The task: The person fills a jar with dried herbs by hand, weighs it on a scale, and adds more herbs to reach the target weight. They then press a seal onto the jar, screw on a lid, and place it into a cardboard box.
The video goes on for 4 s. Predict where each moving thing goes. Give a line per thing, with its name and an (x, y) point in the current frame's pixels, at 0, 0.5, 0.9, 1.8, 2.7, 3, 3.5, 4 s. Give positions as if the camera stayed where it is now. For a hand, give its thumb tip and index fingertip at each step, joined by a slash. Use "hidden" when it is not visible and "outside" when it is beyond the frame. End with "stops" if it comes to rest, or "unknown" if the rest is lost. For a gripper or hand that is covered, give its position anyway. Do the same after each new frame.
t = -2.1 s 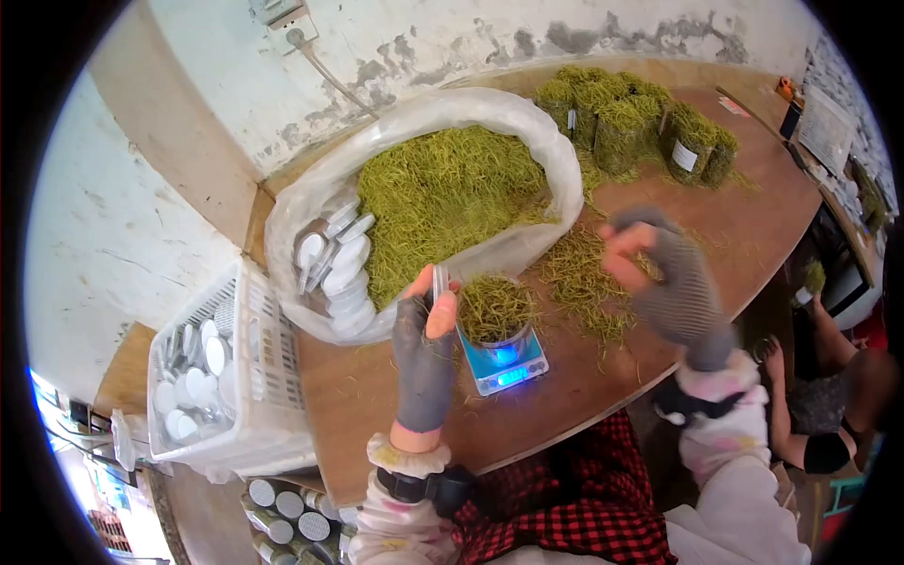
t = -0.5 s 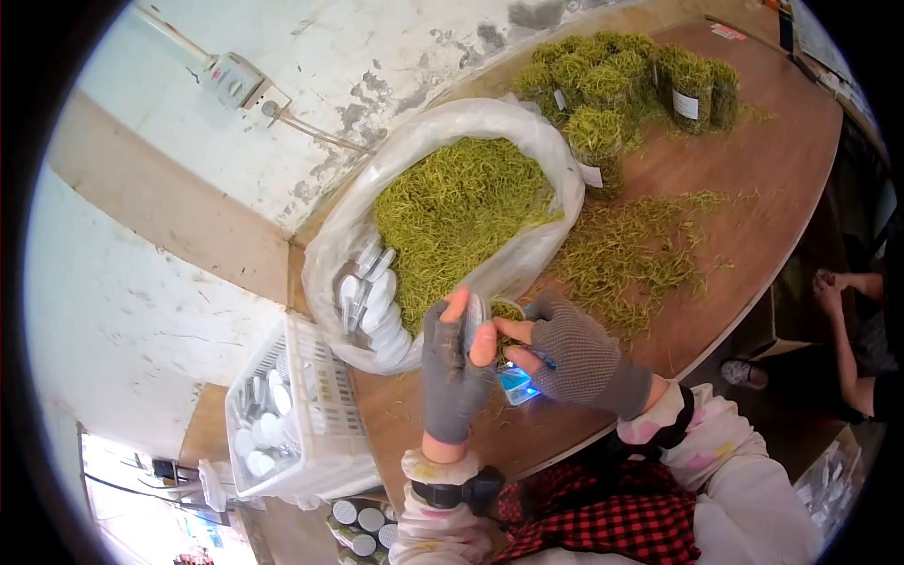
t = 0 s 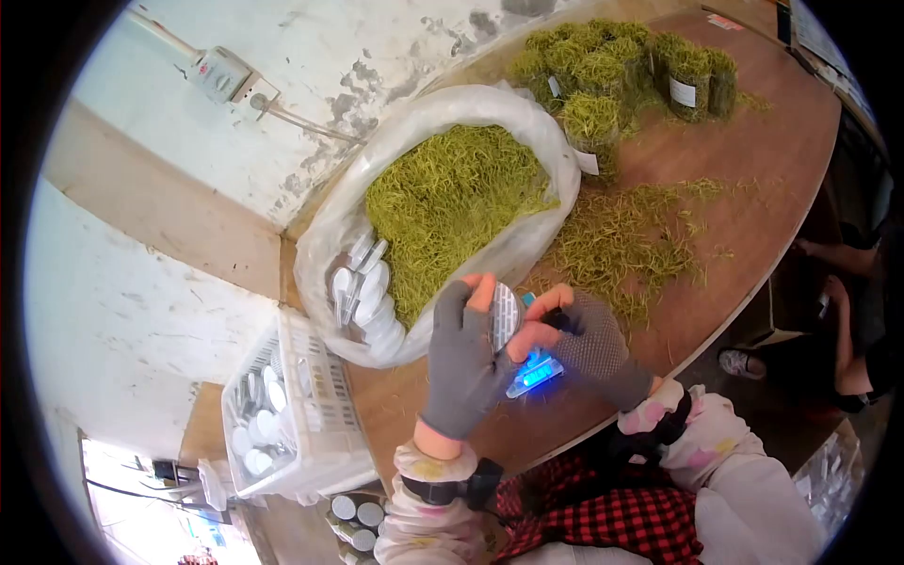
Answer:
clear plastic jar of dried herbs: (537, 322) (514, 342) (495, 362) (477, 359) (486, 368) (469, 384) (477, 390) (476, 383)
round jar lid with white seal: (503, 315) (443, 350) (428, 384) (402, 353) (415, 376) (399, 402) (418, 404) (404, 413)
left hand: (529, 331)/(485, 273) (504, 368)/(429, 294) (376, 353)/(427, 309) (458, 396)/(385, 332) (464, 420)/(391, 354) (362, 389)/(392, 345) (379, 385)/(415, 356) (395, 419)/(398, 370)
right hand: (527, 326)/(529, 308) (559, 302)/(553, 286) (505, 337)/(511, 302) (484, 373)/(485, 315) (503, 322)/(470, 333) (472, 409)/(473, 339) (473, 423)/(475, 368) (472, 364)/(474, 325)

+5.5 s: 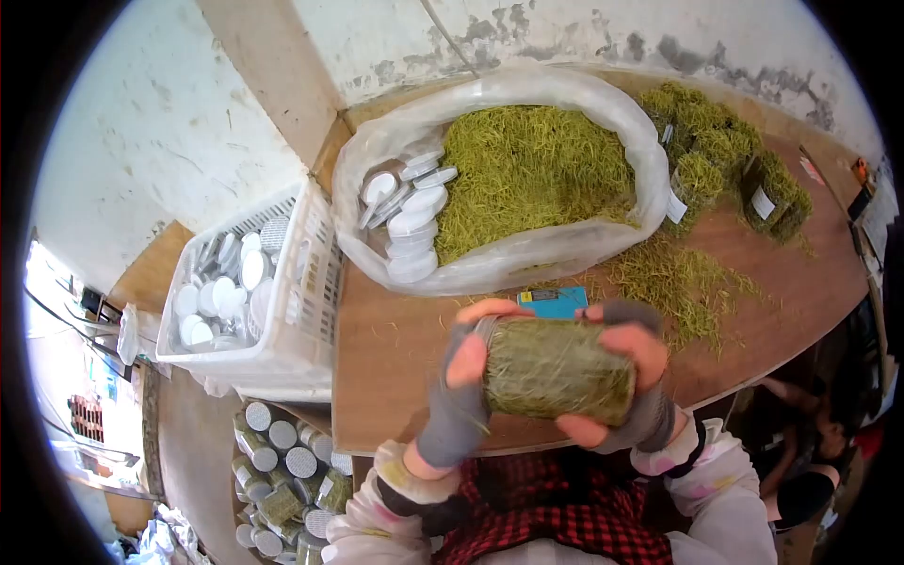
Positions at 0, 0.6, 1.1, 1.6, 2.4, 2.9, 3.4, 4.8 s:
clear plastic jar of dried herbs: (558, 370) (546, 328) (471, 403) (447, 408) (260, 560) outside (266, 559) hidden
round jar lid with white seal: (484, 357) (520, 282) (420, 390) (398, 420) outside outside outside hidden
left hand: (479, 339)/(508, 299) (524, 359)/(458, 293) (379, 359)/(435, 332) (389, 421)/(388, 375) outside outside (272, 561)/outside (435, 403)/(404, 371)
right hand: (563, 404)/(601, 312) (554, 345)/(549, 287) (487, 448)/(508, 372) (477, 403)/(484, 331) (627, 348)/(622, 341) (582, 400)/(582, 395) (573, 425)/(571, 414) (694, 184)/(713, 148)

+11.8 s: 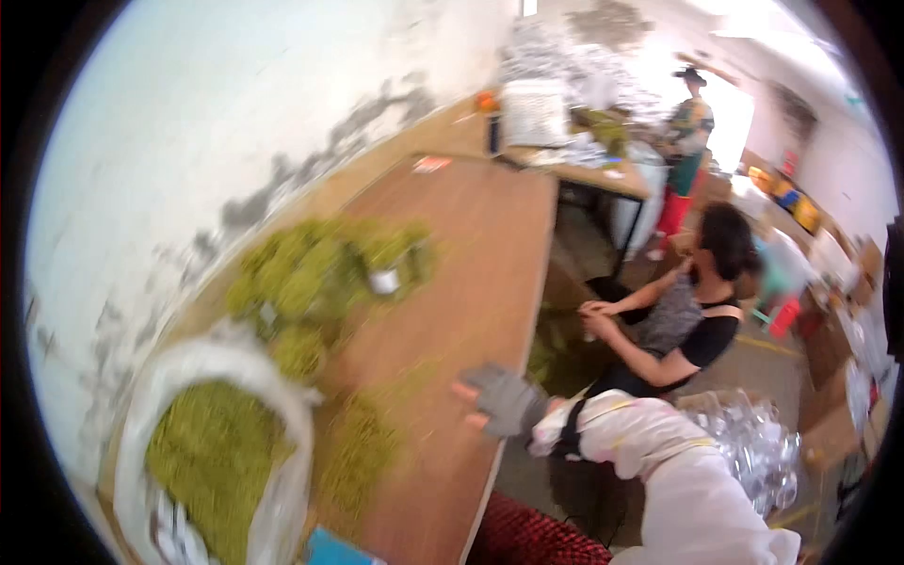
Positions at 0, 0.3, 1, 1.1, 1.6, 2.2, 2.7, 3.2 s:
clear plastic jar of dried herbs: (299, 359) (299, 359) (299, 359) (299, 359) (303, 362) (350, 456) (329, 494) outside

